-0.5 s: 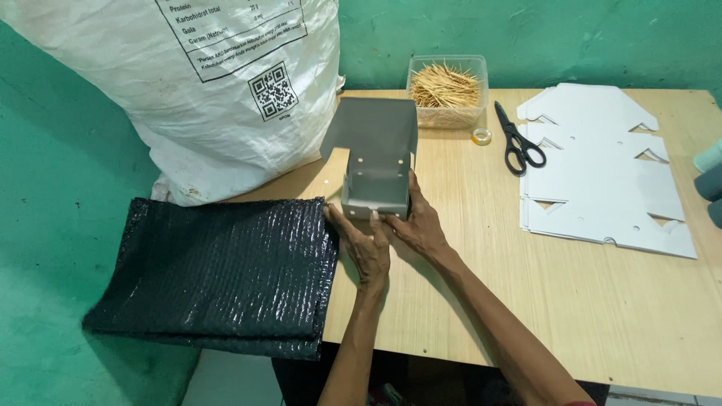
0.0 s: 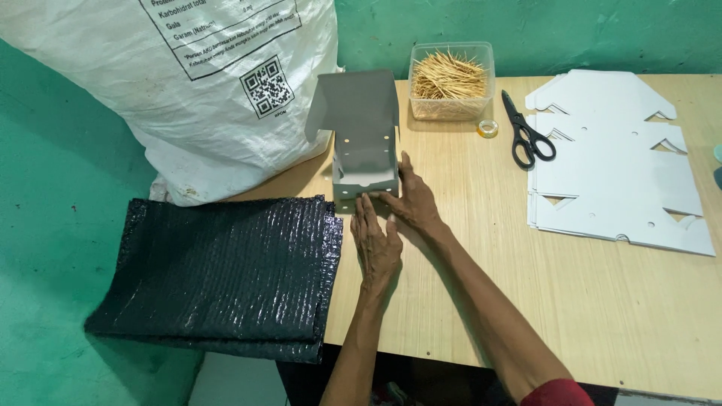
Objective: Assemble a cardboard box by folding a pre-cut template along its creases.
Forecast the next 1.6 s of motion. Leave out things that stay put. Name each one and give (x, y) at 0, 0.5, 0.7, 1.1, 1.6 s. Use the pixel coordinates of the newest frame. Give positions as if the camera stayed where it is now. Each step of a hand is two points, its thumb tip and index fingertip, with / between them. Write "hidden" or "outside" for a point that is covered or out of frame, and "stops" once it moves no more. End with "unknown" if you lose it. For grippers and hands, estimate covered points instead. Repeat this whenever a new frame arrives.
left hand: (391, 220)/(365, 192) (372, 217)/(356, 182) (370, 219)/(351, 181) stops
right hand: (378, 195)/(403, 153) (390, 194)/(394, 157) (385, 196)/(386, 161) stops

